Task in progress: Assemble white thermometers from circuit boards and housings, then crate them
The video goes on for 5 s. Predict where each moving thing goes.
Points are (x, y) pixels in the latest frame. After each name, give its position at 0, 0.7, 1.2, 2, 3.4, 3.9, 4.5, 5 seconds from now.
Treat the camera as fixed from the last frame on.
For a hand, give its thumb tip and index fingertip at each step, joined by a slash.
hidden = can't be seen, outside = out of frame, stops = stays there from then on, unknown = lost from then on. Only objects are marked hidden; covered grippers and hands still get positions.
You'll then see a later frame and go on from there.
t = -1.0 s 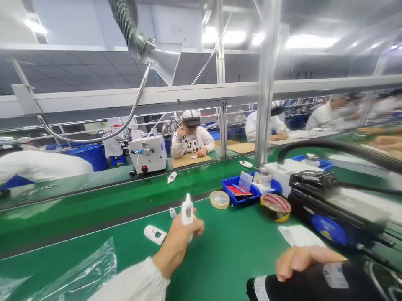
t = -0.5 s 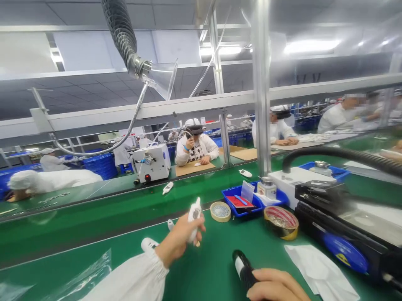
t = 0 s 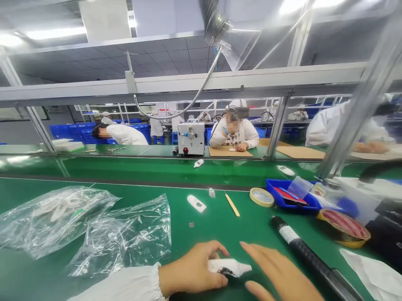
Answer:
white thermometer back housing: (229, 267) (219, 224) (217, 224) (235, 216) (200, 225) (206, 220) (207, 219) (204, 218)
white thermometer front housing with display window: (227, 270) (218, 227) (216, 226) (235, 219) (196, 226) (202, 223) (202, 222) (199, 221)
left hand: (224, 282)/(228, 259) (188, 211)/(192, 212) (192, 216)/(195, 217) (194, 216)/(195, 210) (202, 230)/(201, 213) (210, 231)/(214, 212) (207, 228)/(211, 213) (202, 219)/(205, 207)

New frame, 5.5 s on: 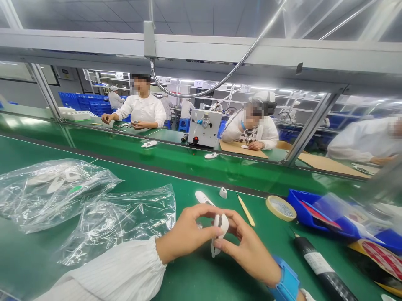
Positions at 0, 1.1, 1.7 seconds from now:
white thermometer back housing: (223, 230) (226, 232) (238, 223)
white thermometer front housing with display window: (216, 232) (217, 234) (208, 226)
left hand: (222, 231)/(226, 214) (225, 240)/(228, 219) (210, 221)/(212, 204)
right hand: (216, 239)/(215, 214) (217, 237)/(223, 223) (232, 220)/(235, 208)

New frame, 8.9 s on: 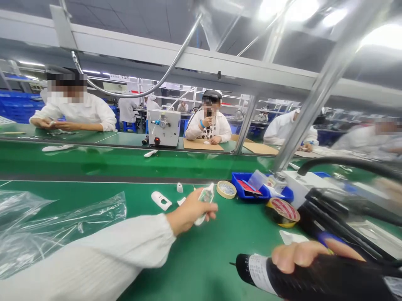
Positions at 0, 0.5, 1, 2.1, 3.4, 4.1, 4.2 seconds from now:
white thermometer front housing with display window: (203, 206) (211, 208) (169, 234) (147, 222) (136, 226) (133, 222) (133, 214)
green circuit board with probe: (206, 197) (211, 207) hidden (158, 219) (153, 231) (156, 225) (157, 224)
small white plastic insert: hidden hidden hidden (173, 213) hidden (180, 233) (180, 233)
left hand: (219, 204)/(215, 196) (221, 195)/(221, 201) (177, 243)/(180, 220) (157, 228)/(159, 209) (147, 207)/(154, 213) (142, 208)/(143, 194) (147, 212)/(151, 202)

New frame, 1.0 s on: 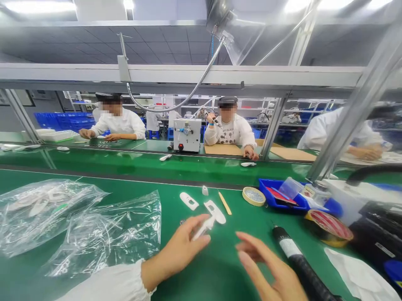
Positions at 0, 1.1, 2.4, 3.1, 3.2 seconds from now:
white thermometer front housing with display window: (203, 228) (182, 216) (173, 218) (169, 215) (170, 208)
green circuit board with probe: hidden (191, 215) (188, 224) (190, 219) (191, 218)
small white plastic insert: hidden (203, 212) hidden (212, 228) (212, 228)
left hand: (211, 237)/(211, 218) (191, 222)/(190, 207) (181, 203)/(185, 210) (176, 204)/(175, 193) (181, 207)/(183, 200)
right hand: (230, 243)/(226, 227) (201, 203)/(201, 209) (192, 214)/(196, 217) (196, 211)/(199, 211) (197, 210)/(200, 211)

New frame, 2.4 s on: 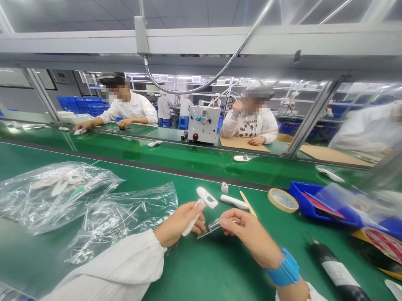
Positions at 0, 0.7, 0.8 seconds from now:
white thermometer front housing with display window: (193, 218) (188, 213) (189, 206)
left hand: (203, 202)/(206, 209) (195, 201)/(193, 188) (202, 207)/(204, 198)
right hand: (219, 218)/(221, 221) (225, 216)/(226, 215) (226, 215)/(227, 215)

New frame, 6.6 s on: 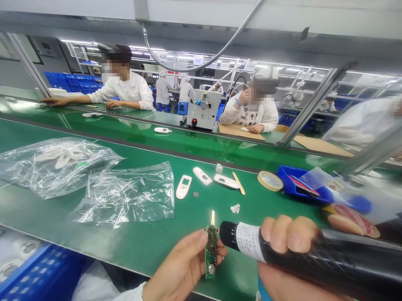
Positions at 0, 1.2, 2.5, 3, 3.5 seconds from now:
black electric screwdriver: (308, 253) (318, 266) hidden (304, 261) (378, 300)
green circuit board with probe: (212, 249) (207, 242) (203, 228) (191, 223) (194, 225)
left hand: (207, 231)/(221, 231) (202, 225)/(213, 224) (199, 214)/(209, 214) (187, 211)/(195, 210) (192, 214)/(199, 211)
right hand: (357, 213)/(341, 238) outside/(380, 248) unknown

